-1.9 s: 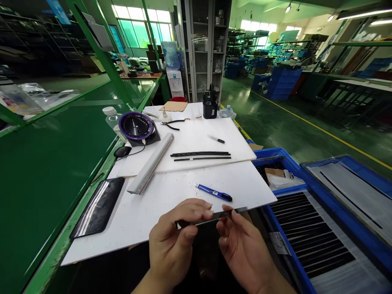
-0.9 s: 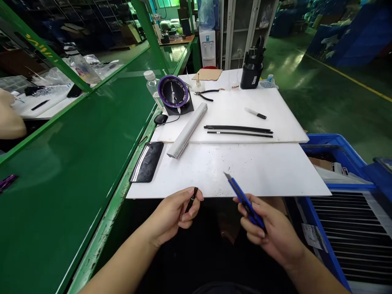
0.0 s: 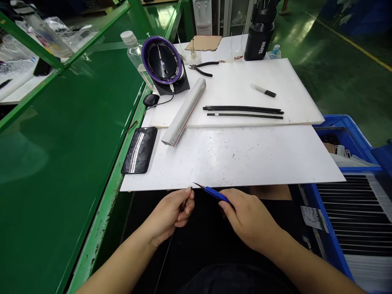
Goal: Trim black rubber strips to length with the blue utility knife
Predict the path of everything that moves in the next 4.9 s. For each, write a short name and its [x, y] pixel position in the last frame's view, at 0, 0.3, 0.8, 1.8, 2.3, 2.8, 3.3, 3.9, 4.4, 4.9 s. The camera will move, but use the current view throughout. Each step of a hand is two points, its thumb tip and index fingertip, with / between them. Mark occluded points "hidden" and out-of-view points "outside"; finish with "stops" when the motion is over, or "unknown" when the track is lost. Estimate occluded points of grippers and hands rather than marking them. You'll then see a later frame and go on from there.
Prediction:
blue utility knife: [217, 195] [210, 194] [205, 193] [206, 193] [206, 193] [205, 193] [206, 193] [212, 192] [211, 192] [207, 192]
right hand: [224, 202]/[215, 197] [219, 204]/[206, 188] [220, 206]/[206, 190] [221, 205]/[206, 190] [220, 205]/[207, 190] [223, 207]/[207, 191] [221, 206]/[207, 190] [226, 204]/[212, 186] [226, 205]/[211, 186] [223, 206]/[207, 188]

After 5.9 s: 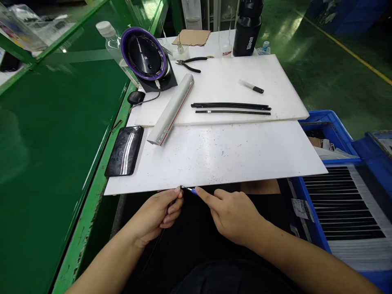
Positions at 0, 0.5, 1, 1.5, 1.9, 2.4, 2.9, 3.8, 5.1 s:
blue utility knife: [194, 191] [195, 192] [196, 191] [194, 192] [195, 193] [195, 193] [266, 153] [281, 159] [281, 159]
black rubber strip: [167, 214] [166, 216] [168, 211] [168, 208] [168, 209] [169, 208] [174, 212] [226, 200] [231, 205]
left hand: [183, 188]/[179, 200] [183, 188]/[180, 198] [181, 188]/[180, 198] [181, 188]/[180, 198] [181, 188]/[180, 197] [182, 188]/[181, 198] [182, 195]/[183, 207] [227, 201]/[218, 175] [240, 206]/[233, 181]
right hand: [214, 205]/[196, 188] [212, 204]/[196, 188] [214, 203]/[198, 187] [213, 207]/[196, 189] [214, 206]/[197, 188] [211, 206]/[196, 189] [269, 162]/[262, 144] [247, 209]/[235, 193] [250, 187]/[239, 190]

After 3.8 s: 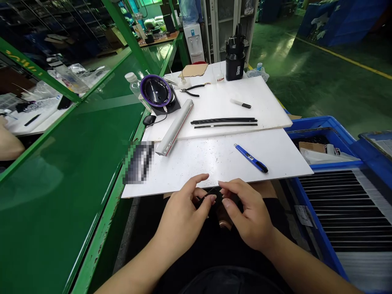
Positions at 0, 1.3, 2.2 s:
black rubber strip: [211, 194] [217, 200] [206, 199]
left hand: [213, 196]/[208, 177] [223, 199]/[219, 180] [211, 183]/[209, 172]
right hand: [227, 201]/[216, 187] [232, 184]/[224, 188] [204, 239]/[196, 224]

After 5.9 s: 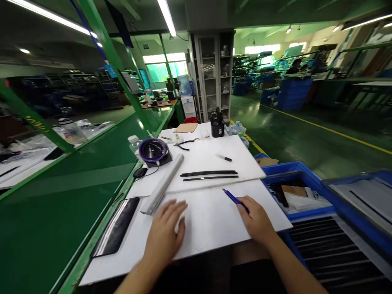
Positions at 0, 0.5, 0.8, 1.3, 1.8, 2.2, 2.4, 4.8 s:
blue utility knife: [236, 201] [247, 191] [251, 190] [268, 194] [270, 195] [268, 199] [266, 200] hidden
black rubber strip: [211, 178] [213, 174] [217, 182] [227, 204] [222, 208] [220, 210] [219, 211] outside
left hand: [181, 221]/[189, 208] [200, 178]/[199, 173] unknown
right hand: [239, 205]/[233, 201] [240, 200]/[235, 201] [241, 198]/[238, 196] [251, 201]/[248, 194] [257, 194]/[255, 193] [259, 197]/[258, 196] [259, 198]/[258, 197] unknown

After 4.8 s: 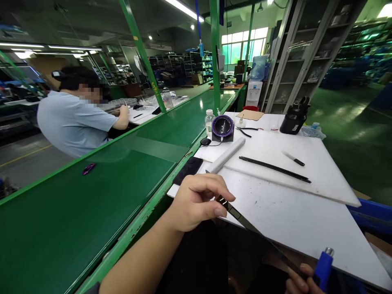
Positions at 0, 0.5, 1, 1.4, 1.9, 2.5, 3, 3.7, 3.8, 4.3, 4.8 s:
blue utility knife: hidden hidden hidden [272, 263] [257, 242] [250, 234] [245, 229] [243, 228] [243, 228] [251, 242] [244, 232]
black rubber strip: [260, 235] [239, 221] [220, 191] [220, 238] [224, 233] [216, 245] stops
left hand: [227, 213]/[233, 202] [215, 175]/[228, 194] [218, 174]/[219, 200] [228, 223]/[228, 238] [233, 221]/[236, 231] [236, 219]/[232, 231] [239, 217]/[231, 231] stops

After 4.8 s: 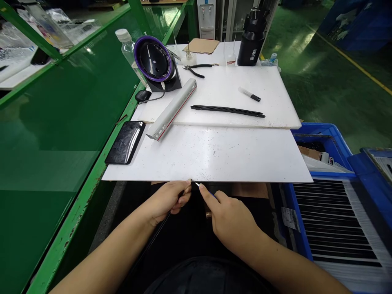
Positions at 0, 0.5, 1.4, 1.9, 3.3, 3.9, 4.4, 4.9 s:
black rubber strip: [165, 219] [165, 219] [163, 220] [165, 219] [161, 221] [178, 197] stops
right hand: [216, 209]/[200, 187] [216, 206]/[201, 185] [216, 208]/[201, 185] [215, 208]/[200, 184] [215, 206]/[199, 185] [217, 202]/[202, 182] [212, 200]/[197, 183] [212, 202]/[197, 182]

